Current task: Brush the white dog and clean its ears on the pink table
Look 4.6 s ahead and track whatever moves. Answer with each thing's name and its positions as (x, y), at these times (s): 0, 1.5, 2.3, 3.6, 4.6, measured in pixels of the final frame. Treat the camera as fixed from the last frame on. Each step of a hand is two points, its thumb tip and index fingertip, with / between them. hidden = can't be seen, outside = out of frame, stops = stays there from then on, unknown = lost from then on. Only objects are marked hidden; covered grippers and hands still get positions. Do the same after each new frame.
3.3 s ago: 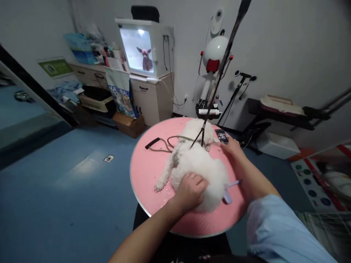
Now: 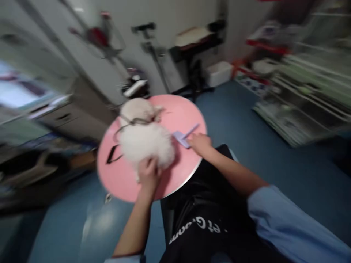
lavender slicker brush: (185, 137) (144, 93) (155, 103) (168, 102) (158, 116)
right hand: (181, 144)/(184, 144) (133, 122)/(133, 120) (145, 121)/(144, 120) (152, 122)/(153, 121) (149, 124)/(150, 123)

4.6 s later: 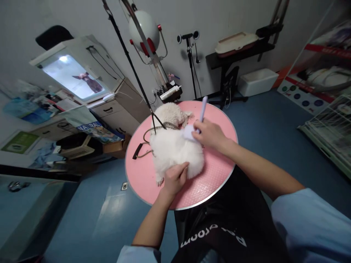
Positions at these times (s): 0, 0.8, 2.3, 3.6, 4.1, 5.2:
lavender slicker brush: (197, 126) (193, 127) (171, 138) (184, 133) (179, 144) (185, 133)
left hand: (185, 169)/(190, 166) (182, 173)/(186, 169) (173, 177)/(178, 173) (177, 178)/(182, 175) stops
right hand: (194, 136)/(194, 134) (189, 140)/(190, 138) (170, 142)/(172, 139) (181, 143)/(183, 141) (180, 144)/(182, 142) (184, 142)/(185, 141)

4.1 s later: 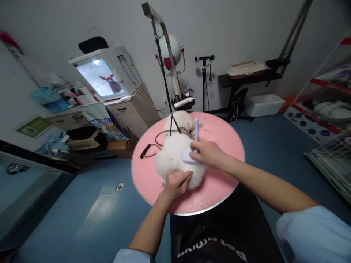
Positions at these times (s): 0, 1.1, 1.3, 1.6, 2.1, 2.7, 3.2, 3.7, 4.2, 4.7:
lavender slicker brush: (194, 146) (200, 138) (193, 148) (193, 143) (185, 152) (186, 146) (193, 142) (194, 150) (188, 151) (198, 163)
left hand: (188, 177)/(192, 174) (188, 176)/(192, 174) (188, 176)/(192, 174) (188, 177)/(192, 175) (188, 178)/(192, 174) (190, 178)/(194, 174) (181, 168)/(184, 166) (188, 173)/(189, 174) (184, 174)/(184, 180) (173, 159)/(171, 151)
right hand: (195, 146)/(196, 145) (198, 145)/(198, 144) (196, 146)/(196, 145) (194, 145)/(194, 144) (188, 145)/(189, 143) (188, 145)/(188, 143) (194, 139)/(195, 140) (197, 144)/(198, 143) (192, 144)/(192, 143) (196, 161)/(199, 163)

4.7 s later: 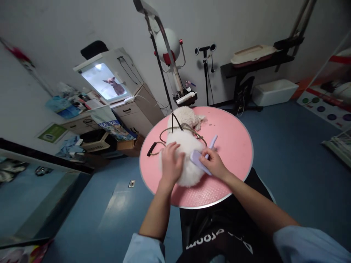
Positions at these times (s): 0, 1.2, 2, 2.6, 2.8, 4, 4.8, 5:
lavender slicker brush: (203, 158) (203, 139) (205, 134) (214, 133) (214, 132) (216, 127) (217, 119) (207, 134)
left hand: (176, 155)/(174, 148) (198, 159)/(182, 146) (202, 161)/(189, 145) (209, 158)/(195, 141) (209, 156)/(197, 141) (206, 159)/(195, 144) (205, 159)/(193, 142) (205, 159)/(193, 140)
right hand: (200, 156)/(204, 158) (207, 134)/(207, 134) (211, 128)/(210, 127) (217, 128)/(218, 127) (219, 124)/(219, 124) (216, 131)/(217, 129) (212, 129)/(213, 128) (213, 128)/(213, 127)

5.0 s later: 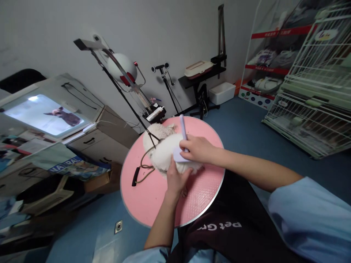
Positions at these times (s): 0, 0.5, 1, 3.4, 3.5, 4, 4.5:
lavender slicker brush: (183, 145) (192, 134) (199, 125) (189, 158) (194, 145) (173, 140) (172, 150)
left hand: (189, 167)/(173, 153) (180, 160)/(177, 152) (177, 157)/(176, 150) (182, 175)/(161, 169) (181, 175)/(161, 169) (180, 176)/(163, 169) (181, 176)/(163, 168)
right hand: (186, 139)/(186, 137) (192, 134)/(193, 133) (193, 135)/(194, 133) (186, 148)/(188, 151) (187, 146)/(189, 147) (173, 145)/(174, 143) (173, 147)/(174, 146)

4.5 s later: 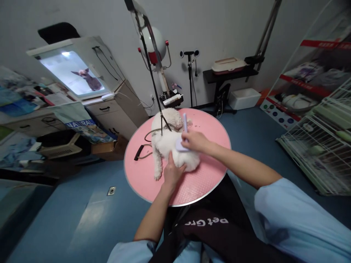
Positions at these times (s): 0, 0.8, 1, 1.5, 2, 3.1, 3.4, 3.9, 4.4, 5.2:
lavender slicker brush: (183, 139) (186, 138) (187, 135) (197, 115) (194, 119) (180, 134) (163, 148) (175, 158) (174, 124) (161, 131)
left hand: (184, 165)/(169, 152) (186, 164)/(172, 152) (187, 164)/(173, 151) (190, 163)/(174, 151) (192, 161)/(176, 149) (176, 158)/(176, 155) (178, 158)/(180, 157) (180, 158)/(179, 160) (177, 157)/(178, 158) (177, 159)/(178, 157)
right hand: (185, 136)/(186, 135) (186, 139)/(187, 137) (186, 138)/(187, 136) (190, 128)/(191, 127) (190, 130)/(191, 129) (176, 142)/(176, 138) (168, 136)/(164, 137) (179, 160)/(168, 154) (169, 132)/(169, 129) (162, 132)/(162, 129)

